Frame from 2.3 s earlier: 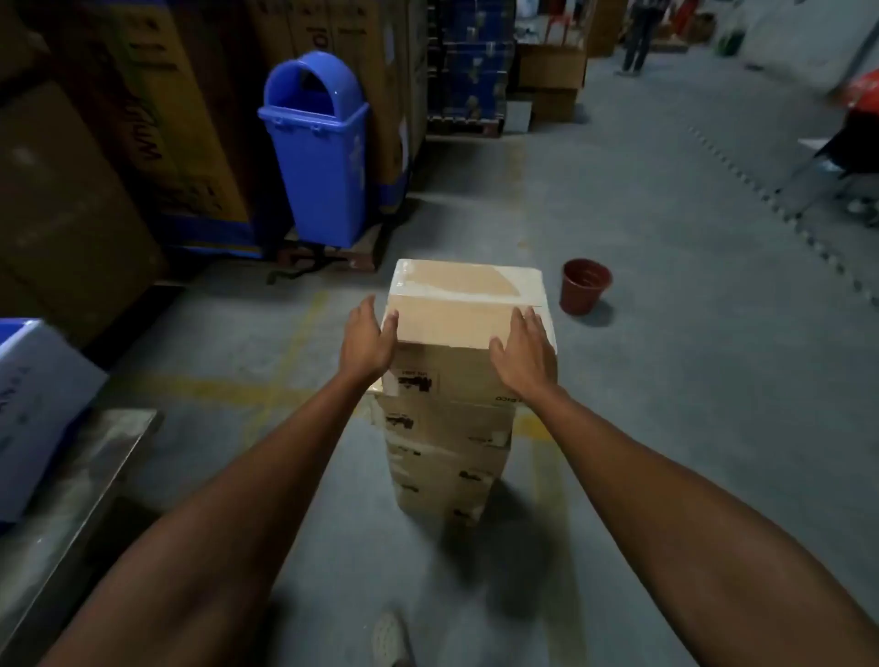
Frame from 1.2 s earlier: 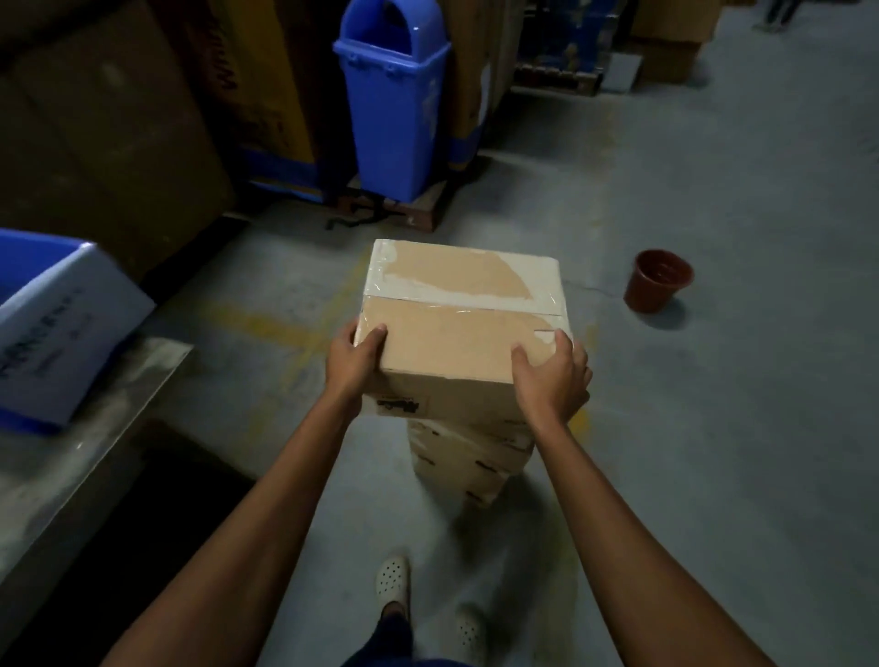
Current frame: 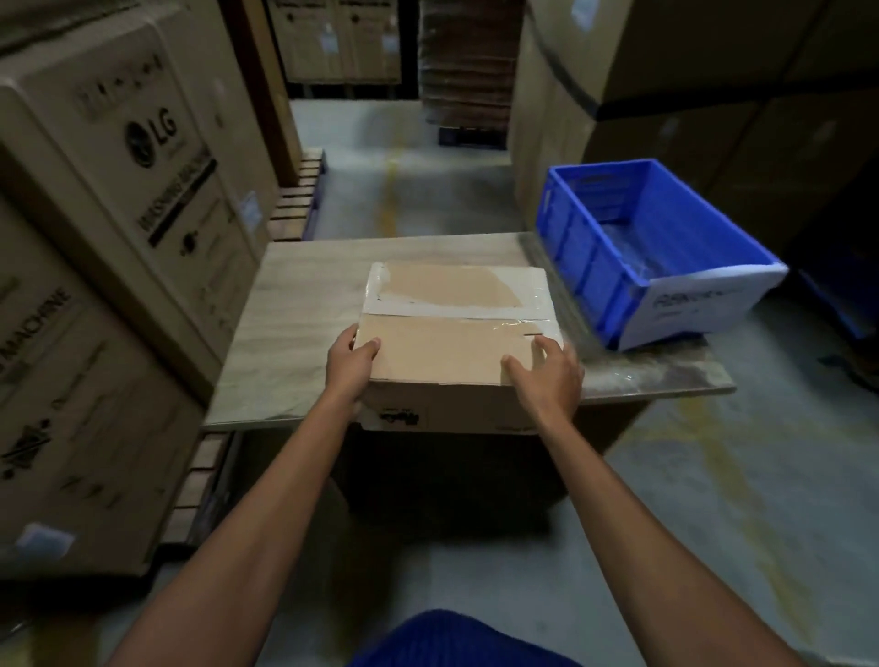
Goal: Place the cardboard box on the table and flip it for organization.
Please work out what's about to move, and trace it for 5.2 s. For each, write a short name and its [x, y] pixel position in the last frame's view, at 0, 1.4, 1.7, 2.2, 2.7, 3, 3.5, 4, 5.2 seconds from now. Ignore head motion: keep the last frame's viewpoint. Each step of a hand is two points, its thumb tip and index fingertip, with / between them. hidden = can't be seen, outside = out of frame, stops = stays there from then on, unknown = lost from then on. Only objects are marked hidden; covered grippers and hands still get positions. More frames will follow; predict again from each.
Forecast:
taped cardboard PICO box: [455, 344] [412, 268] [407, 269] [404, 265] stops
left hand: [375, 341]/[374, 330] [365, 280]/[346, 262] [387, 283]/[366, 253] [383, 274]/[365, 250] [384, 272]/[371, 251] [388, 272]/[379, 248] [397, 263]/[388, 244] [389, 266]/[377, 254] [373, 267]/[368, 249]
right hand: [507, 355]/[536, 339] [442, 279]/[473, 254] [426, 278]/[455, 255] [413, 278]/[447, 259] [413, 277]/[444, 261] [413, 272]/[442, 259] [407, 260]/[431, 245] [392, 267]/[411, 241] [397, 268]/[407, 249]

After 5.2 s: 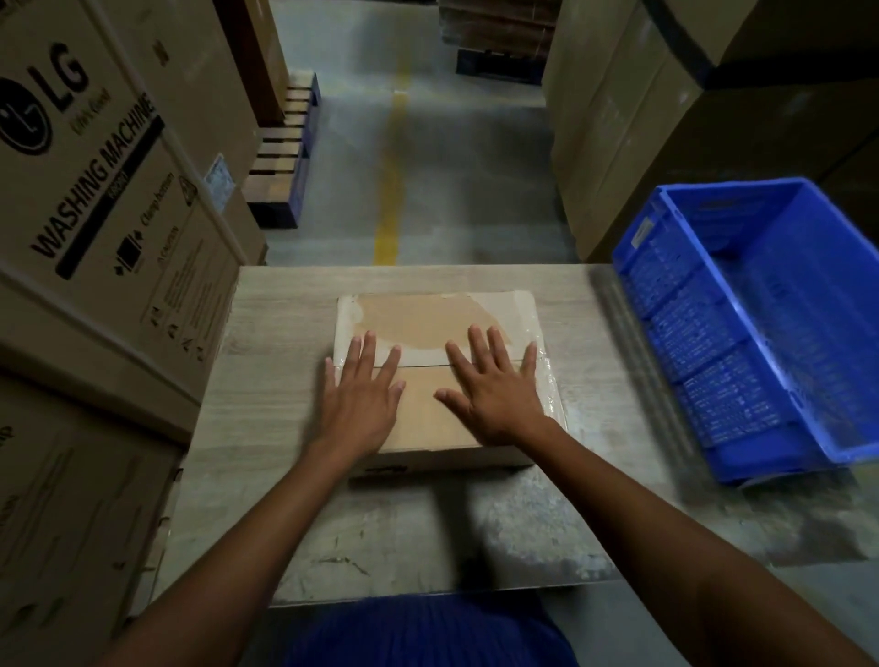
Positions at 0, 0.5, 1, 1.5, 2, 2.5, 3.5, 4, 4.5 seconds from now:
taped cardboard PICO box: [442, 381] [440, 379] [446, 370] [445, 355] stops
left hand: [401, 377]/[392, 339] [394, 369]/[330, 331] [314, 315]/[341, 339] [327, 328]/[333, 343] [418, 335]/[403, 287] [424, 383]/[408, 337] [427, 368]/[406, 300] [411, 320]/[400, 270] [410, 317]/[335, 256]
right hand: [439, 385]/[452, 339] [466, 359]/[509, 331] [544, 311]/[576, 316] [535, 360]/[564, 377] [452, 346]/[479, 298] [447, 393]/[454, 342] [432, 346]/[478, 322] [448, 335]/[455, 293] [474, 316]/[513, 280]

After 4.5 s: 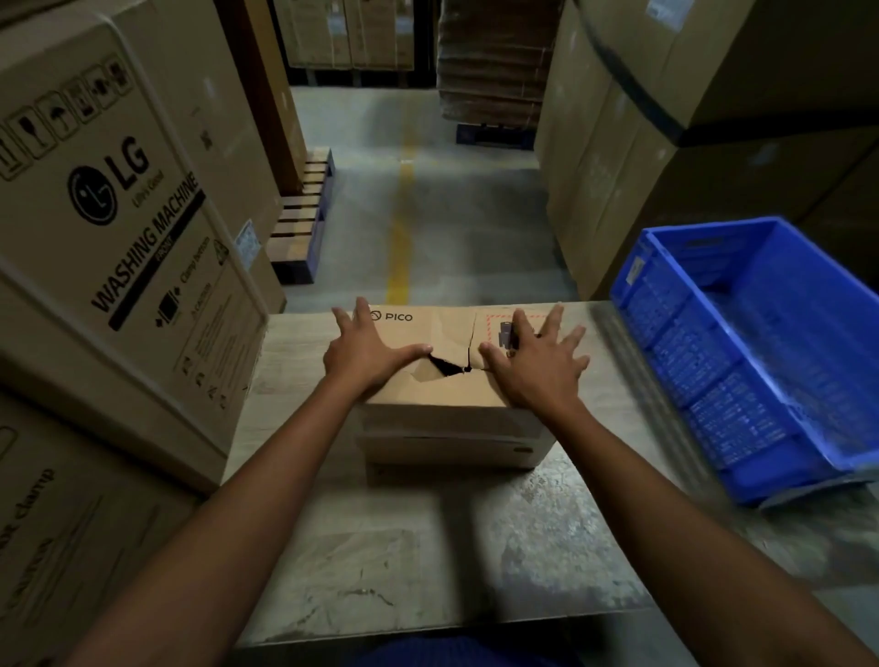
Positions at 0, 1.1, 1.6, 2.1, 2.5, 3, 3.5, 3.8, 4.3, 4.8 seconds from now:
taped cardboard PICO box: [457, 380] [455, 385] [456, 396] [457, 389] [457, 398] [459, 404] [459, 410] stops
left hand: [429, 346]/[361, 297] [366, 359]/[345, 377] [383, 428]/[362, 405] [435, 468]/[424, 405] [430, 490]/[427, 424] [432, 434]/[416, 392] [437, 403]/[420, 373] [444, 402]/[426, 363] [448, 392]/[430, 350] [449, 390]/[423, 360]
right hand: [486, 344]/[519, 312] [528, 363]/[554, 369] [519, 425]/[535, 422] [483, 455]/[483, 414] [476, 467]/[481, 432] [438, 438]/[453, 403] [446, 420]/[453, 392] [477, 401]/[504, 373] [471, 390]/[489, 355] [464, 404]/[474, 362]

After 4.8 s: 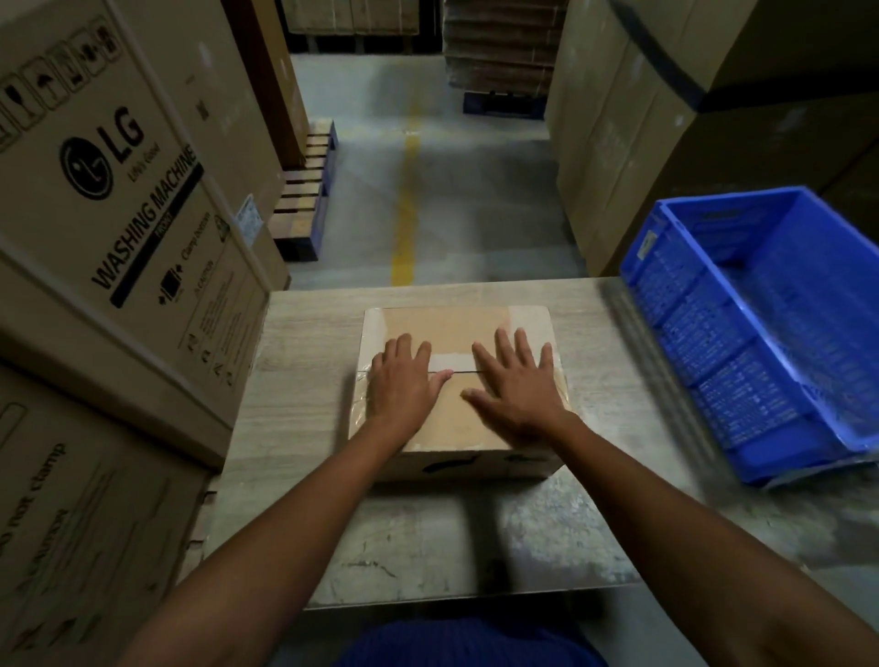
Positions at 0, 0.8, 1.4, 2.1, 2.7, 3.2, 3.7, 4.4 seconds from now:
taped cardboard PICO box: [460, 389] [462, 394] [464, 372] [457, 362] stops
left hand: [451, 368]/[425, 337] [430, 370]/[365, 336] [365, 316]/[355, 318] [343, 352]/[344, 354] [430, 414]/[409, 373] [418, 429]/[404, 357] [434, 405]/[413, 321] [468, 401]/[473, 320]
right hand: [466, 382]/[477, 339] [476, 386]/[527, 349] [563, 317]/[578, 321] [562, 356]/[576, 367] [440, 402]/[454, 352] [440, 410]/[459, 365] [428, 410]/[428, 331] [455, 385]/[483, 317]

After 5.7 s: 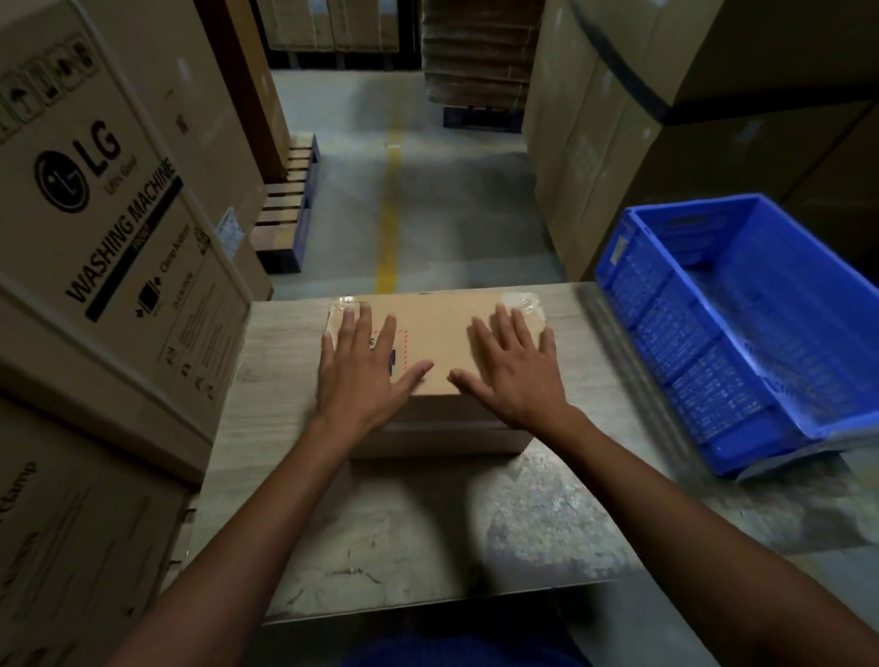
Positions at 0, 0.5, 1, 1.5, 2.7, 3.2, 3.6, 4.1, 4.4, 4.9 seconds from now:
taped cardboard PICO box: [437, 370] [440, 370] [462, 323] [421, 365] [442, 353] [445, 353] [446, 353] [445, 353] [438, 368] [440, 416]
left hand: [428, 356]/[390, 314] [382, 344]/[340, 319] [393, 346]/[360, 341] [355, 260]/[354, 252] [440, 346]/[430, 305] [437, 292]/[428, 265] [430, 272]/[416, 251] [374, 259]/[419, 277] [315, 271]/[376, 297] [360, 379]/[408, 397]
right hand: [454, 365]/[478, 319] [497, 347]/[544, 326] [528, 249]/[556, 226] [465, 283]/[455, 284] [445, 352]/[455, 328] [442, 320]/[453, 304] [435, 305]/[449, 274] [509, 264]/[463, 297] [556, 271]/[499, 309] [512, 366]/[482, 407]

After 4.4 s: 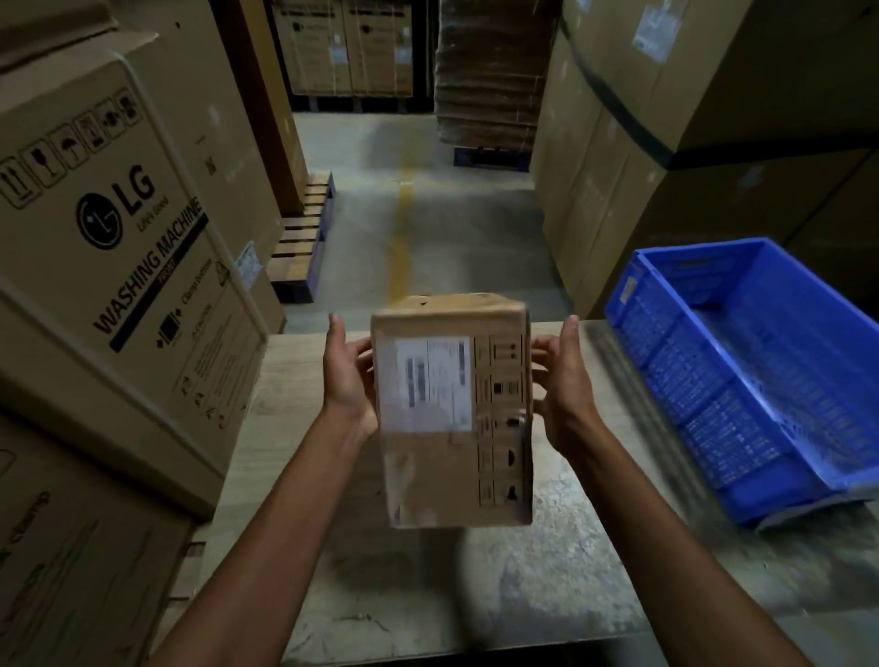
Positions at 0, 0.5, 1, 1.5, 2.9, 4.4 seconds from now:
taped cardboard PICO box: [453, 410] [454, 457] [455, 440] [452, 395] [464, 397] [456, 359]
left hand: [337, 314]/[394, 338] [375, 417]/[422, 436] [365, 354]/[408, 399] [366, 359]/[418, 373] [459, 384]/[450, 329] [432, 364]/[413, 336]
right hand: [570, 318]/[514, 352] [526, 407]/[496, 449] [531, 363]/[486, 387] [541, 357]/[495, 384] [450, 364]/[469, 356] [516, 356]/[513, 347]

